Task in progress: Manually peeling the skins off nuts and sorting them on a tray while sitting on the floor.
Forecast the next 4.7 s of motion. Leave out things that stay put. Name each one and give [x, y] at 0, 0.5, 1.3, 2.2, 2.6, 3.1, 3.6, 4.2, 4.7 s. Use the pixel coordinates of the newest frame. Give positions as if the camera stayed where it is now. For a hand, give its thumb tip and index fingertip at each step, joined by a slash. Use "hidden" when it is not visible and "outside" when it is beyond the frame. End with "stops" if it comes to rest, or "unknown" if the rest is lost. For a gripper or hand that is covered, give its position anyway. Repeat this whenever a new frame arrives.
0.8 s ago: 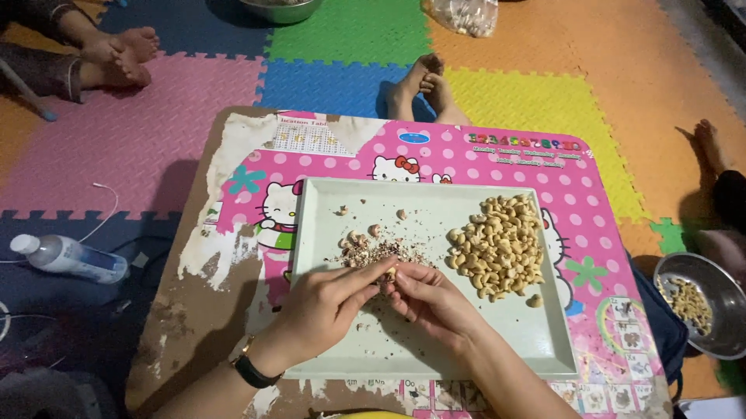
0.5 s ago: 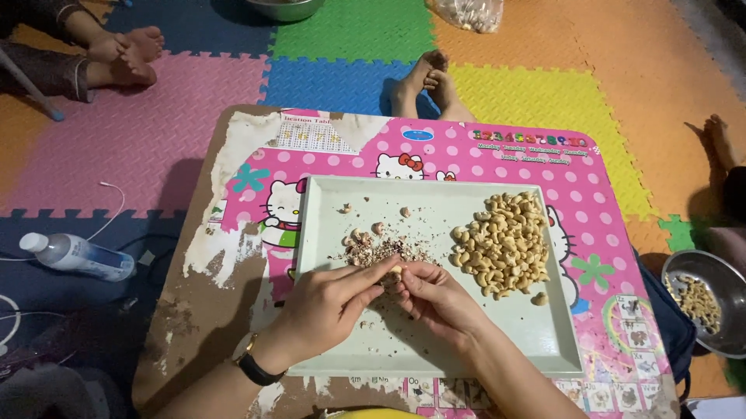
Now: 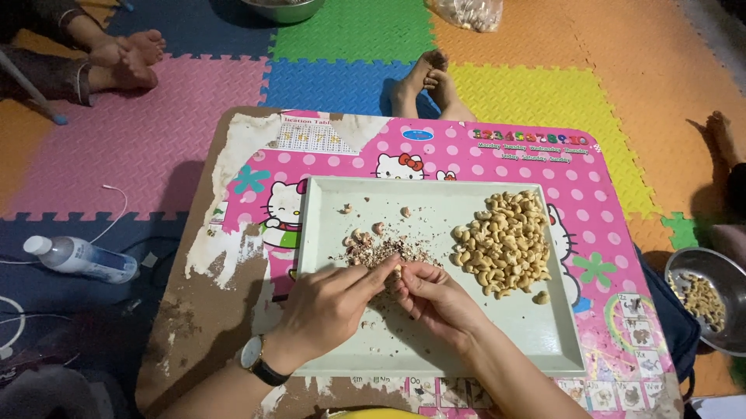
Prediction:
left hand: [366, 283]/[395, 255] [364, 278]/[394, 250] [372, 280]/[395, 249] [370, 279]/[396, 251] [374, 283]/[397, 250] [365, 275]/[395, 248] [374, 279]/[394, 248] [377, 295]/[404, 261] [372, 287]/[400, 256]

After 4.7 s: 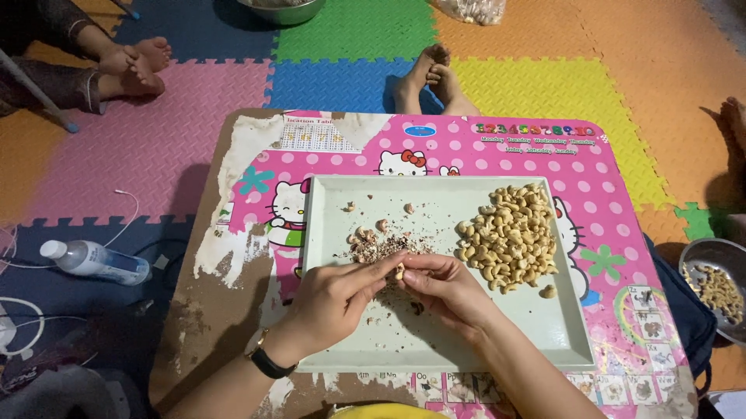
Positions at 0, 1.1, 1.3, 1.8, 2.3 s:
left hand: [376, 284]/[403, 252] [372, 273]/[392, 251] [378, 272]/[366, 281] [378, 275]/[371, 266] [380, 279]/[378, 268]
right hand: [411, 278]/[406, 262] [401, 295]/[394, 269] [402, 305]/[390, 287] [413, 281]/[404, 262] [411, 279]/[408, 265]

